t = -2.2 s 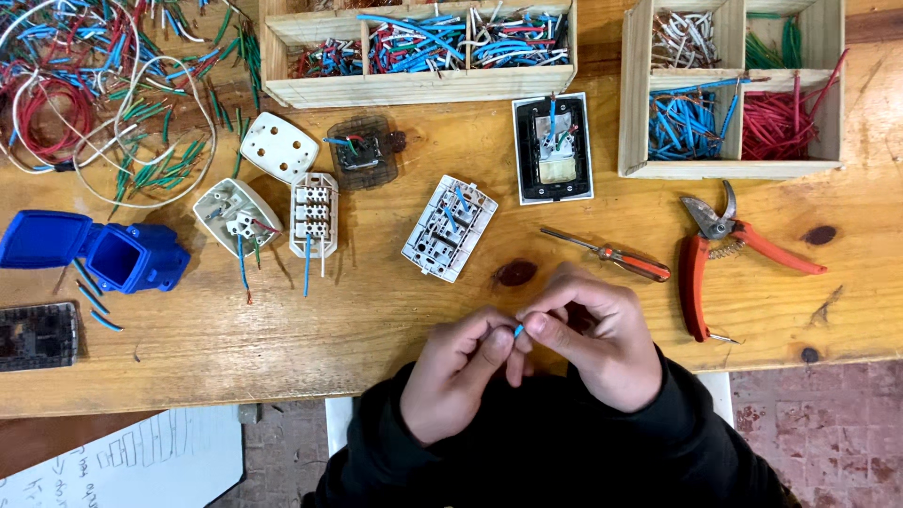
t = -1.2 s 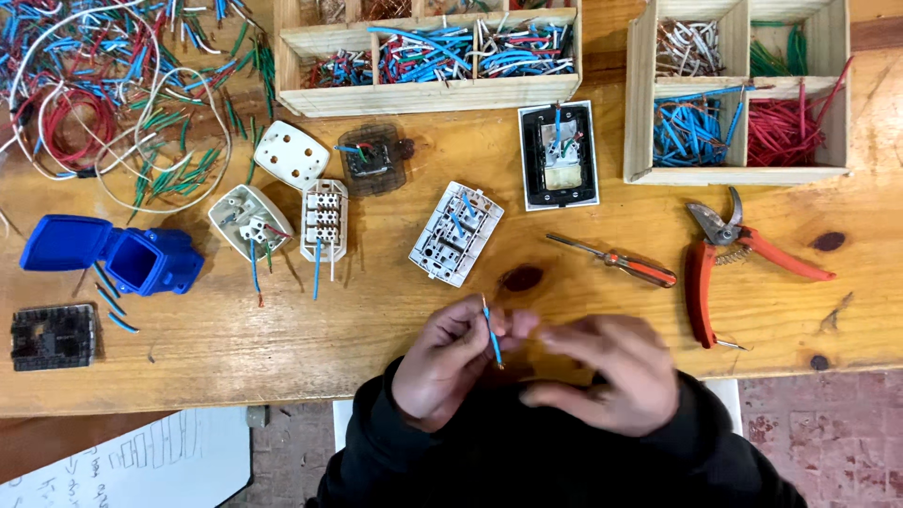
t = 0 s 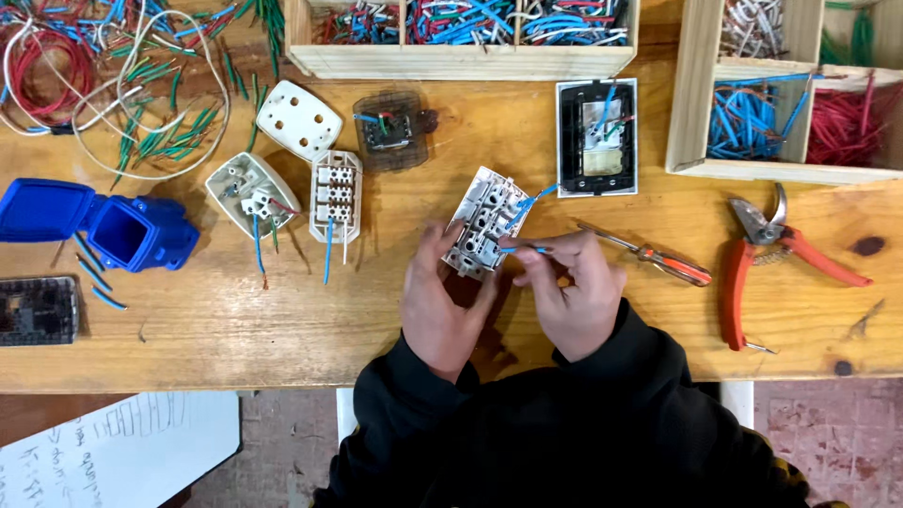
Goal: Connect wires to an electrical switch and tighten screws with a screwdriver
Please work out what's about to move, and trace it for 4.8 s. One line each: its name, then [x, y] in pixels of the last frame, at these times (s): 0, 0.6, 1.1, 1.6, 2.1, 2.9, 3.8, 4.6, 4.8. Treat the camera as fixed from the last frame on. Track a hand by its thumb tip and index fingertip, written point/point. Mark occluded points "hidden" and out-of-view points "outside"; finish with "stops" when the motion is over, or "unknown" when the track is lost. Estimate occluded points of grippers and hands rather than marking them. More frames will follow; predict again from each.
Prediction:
short blue wire: [523, 250] [523, 251] [514, 261] [466, 260] [494, 261] [485, 263] [474, 257] [449, 245] [450, 244]
white triple switch module: [487, 223] [488, 226] [491, 231] [495, 231] [528, 230] [531, 224] [525, 221] [503, 217] [501, 216]
orange-handled screwdriver: [645, 253] [645, 253] [645, 253] [645, 253] [644, 270] [589, 291] [571, 285] [563, 276] [560, 269]
left hand: [496, 273]/[448, 223] [502, 274]/[446, 223] [506, 271]/[452, 226] [505, 266]/[448, 221] [496, 261]/[496, 242] [497, 260]/[505, 252] [490, 256]/[492, 247] [471, 249]/[473, 237] [470, 247]/[472, 237]
right hand: [521, 246]/[534, 255] [501, 249]/[527, 254] [498, 253]/[517, 268] [546, 273]/[567, 255] [655, 276]/[655, 272] [594, 298]/[595, 281] [578, 283]/[573, 267] [571, 310]/[608, 257] [591, 292]/[578, 293]

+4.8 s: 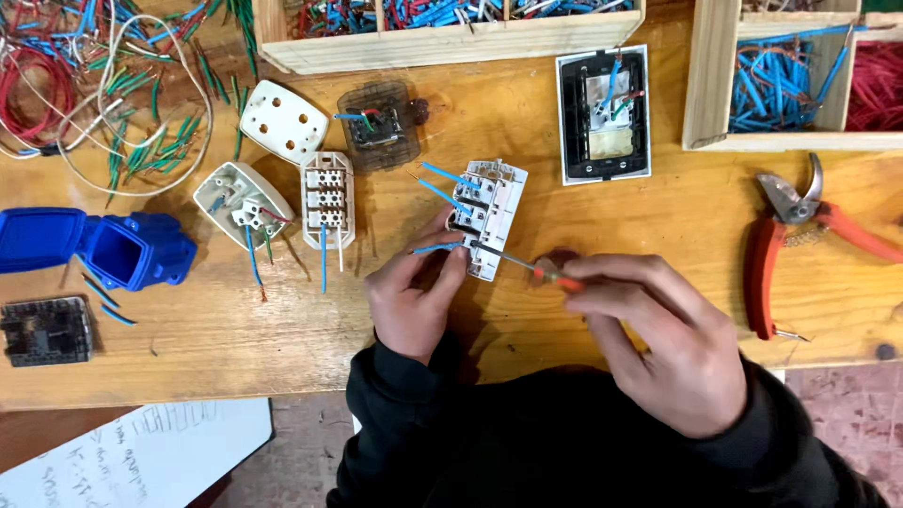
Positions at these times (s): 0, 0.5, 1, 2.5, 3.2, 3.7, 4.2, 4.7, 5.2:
short blue wire: [437, 248] [433, 247] [435, 248] [444, 260] [455, 267] [461, 266] [462, 266] [468, 265] [472, 263]
orange-handled screwdriver: [550, 274] [554, 281] [551, 273] [546, 292] [548, 276] [532, 274] [548, 273] [535, 267] [538, 274]
left hand: [459, 250]/[460, 239] [455, 250]/[456, 238] [456, 250]/[457, 238] [455, 259]/[462, 252] [465, 260]/[466, 250] [471, 262]/[472, 251] [466, 261]/[469, 249] [471, 263]/[459, 238] [475, 264]/[444, 228]
right hand: [583, 300]/[569, 302] [581, 305]/[573, 304] [579, 300]/[554, 281] [538, 268]/[522, 285] [545, 272]/[516, 269] [547, 280]/[530, 270] [550, 264]/[524, 254] [548, 279]/[525, 268] [561, 274]/[538, 271]

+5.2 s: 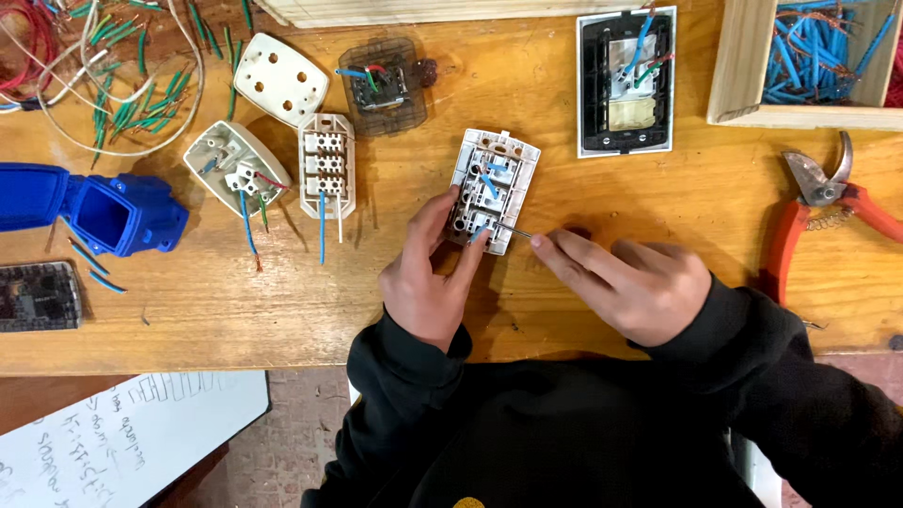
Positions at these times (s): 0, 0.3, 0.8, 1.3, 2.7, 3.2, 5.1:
white triple switch module: [491, 190] [491, 189] [495, 188] [488, 184] [511, 100] stops
orange-handled screwdriver: [549, 244] [545, 241] [672, 232] hidden [675, 222] stops
left hand: [482, 233]/[451, 192] [492, 227]/[450, 203] [480, 227]/[485, 210] [493, 231]/[443, 195] [502, 173]/[482, 99] [555, 372]/[521, 403] [404, 231]/[407, 316]
right hand: [575, 244]/[549, 241] [568, 252]/[540, 238] [654, 229]/[662, 212] [606, 213]/[619, 179] [533, 149]/[533, 125] [534, 299]/[561, 350] outside

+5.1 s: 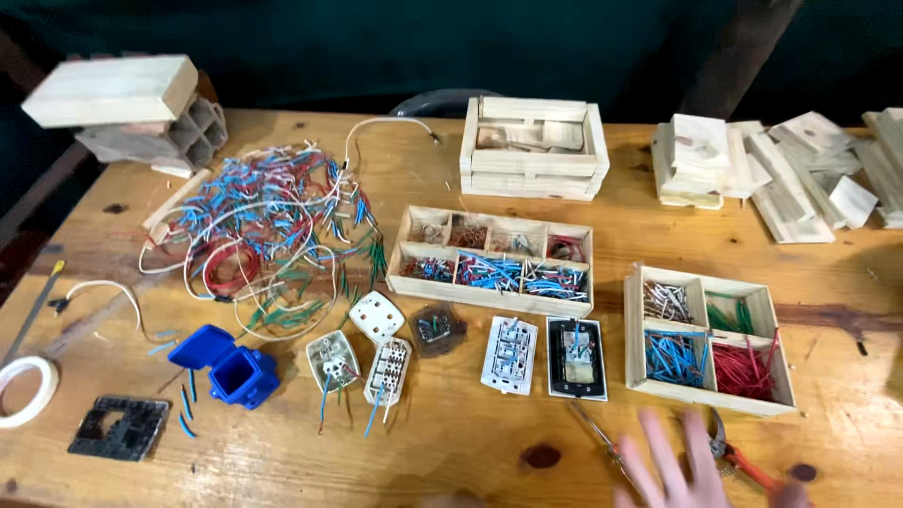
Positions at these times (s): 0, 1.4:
left hand: [435, 423]/[426, 486] [545, 446]/[548, 414]
right hand: [781, 456]/[684, 390] [543, 385]/[608, 342]

